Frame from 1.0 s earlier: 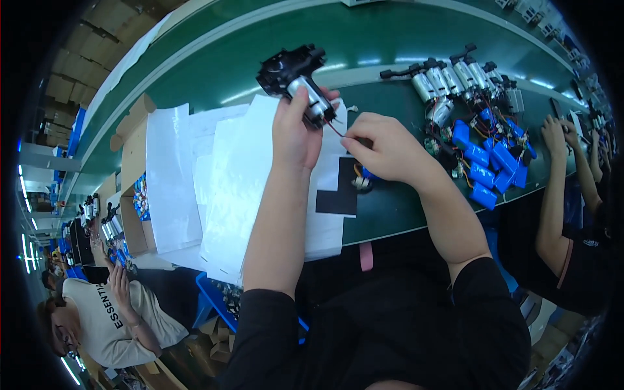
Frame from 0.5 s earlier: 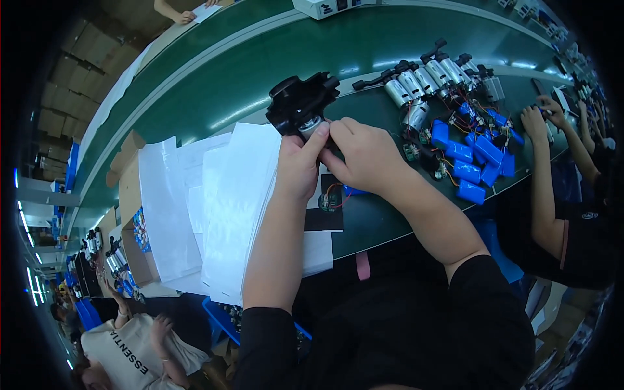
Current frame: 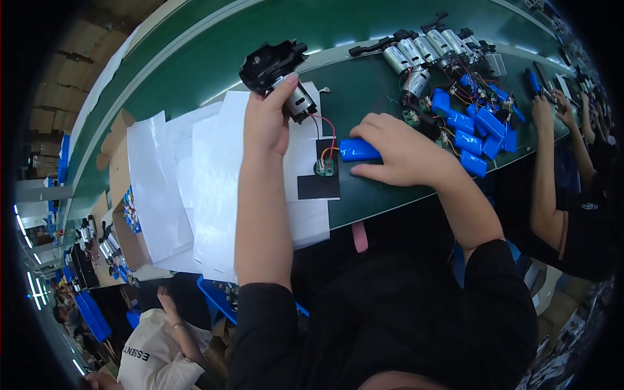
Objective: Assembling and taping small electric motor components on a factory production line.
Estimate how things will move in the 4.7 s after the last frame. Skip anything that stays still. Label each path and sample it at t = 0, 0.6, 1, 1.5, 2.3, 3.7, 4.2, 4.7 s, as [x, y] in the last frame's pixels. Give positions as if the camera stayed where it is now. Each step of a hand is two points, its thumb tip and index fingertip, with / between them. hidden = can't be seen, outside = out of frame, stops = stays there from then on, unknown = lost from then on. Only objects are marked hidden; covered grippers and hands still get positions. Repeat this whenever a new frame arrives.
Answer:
silver motor with black pump housing: [283, 82] [302, 111] [301, 128] [301, 135] stops
blue battery pack with wired circuit board: [361, 150] [393, 127] [352, 108] [293, 96] [285, 102] [292, 103] stops
left hand: [292, 75]/[285, 67] [305, 130]/[273, 114] [297, 146]/[288, 102] [261, 109]/[259, 103] [254, 109]/[261, 104] [261, 112]/[268, 108] stops
right hand: [355, 155]/[356, 134] [404, 124]/[384, 129] [348, 97]/[343, 114] [299, 93]/[296, 89] [296, 96]/[289, 90] [317, 88]/[304, 73] [315, 102]/[304, 89] [314, 101]/[297, 93]

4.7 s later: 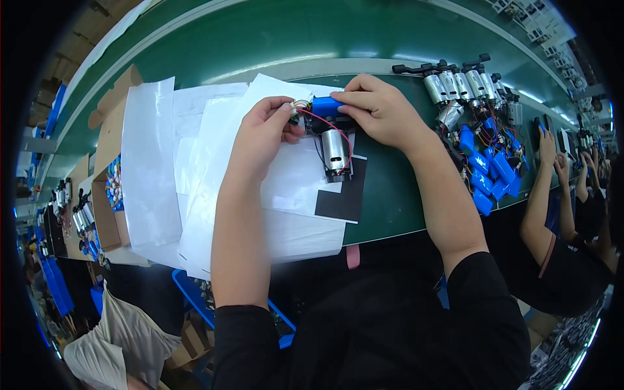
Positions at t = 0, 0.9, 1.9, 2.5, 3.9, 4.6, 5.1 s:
left hand: [287, 104]/[294, 102] [300, 101]/[302, 99] [309, 117]/[298, 89] [278, 115]/[283, 96] [287, 105]/[295, 103] [292, 107]/[302, 106] [314, 113]/[306, 104]
right hand: [348, 108]/[334, 96] [349, 107]/[327, 96] [342, 111]/[310, 95] [328, 127]/[304, 104] [320, 117]/[312, 105] [323, 119]/[312, 104] [332, 99]/[313, 88]

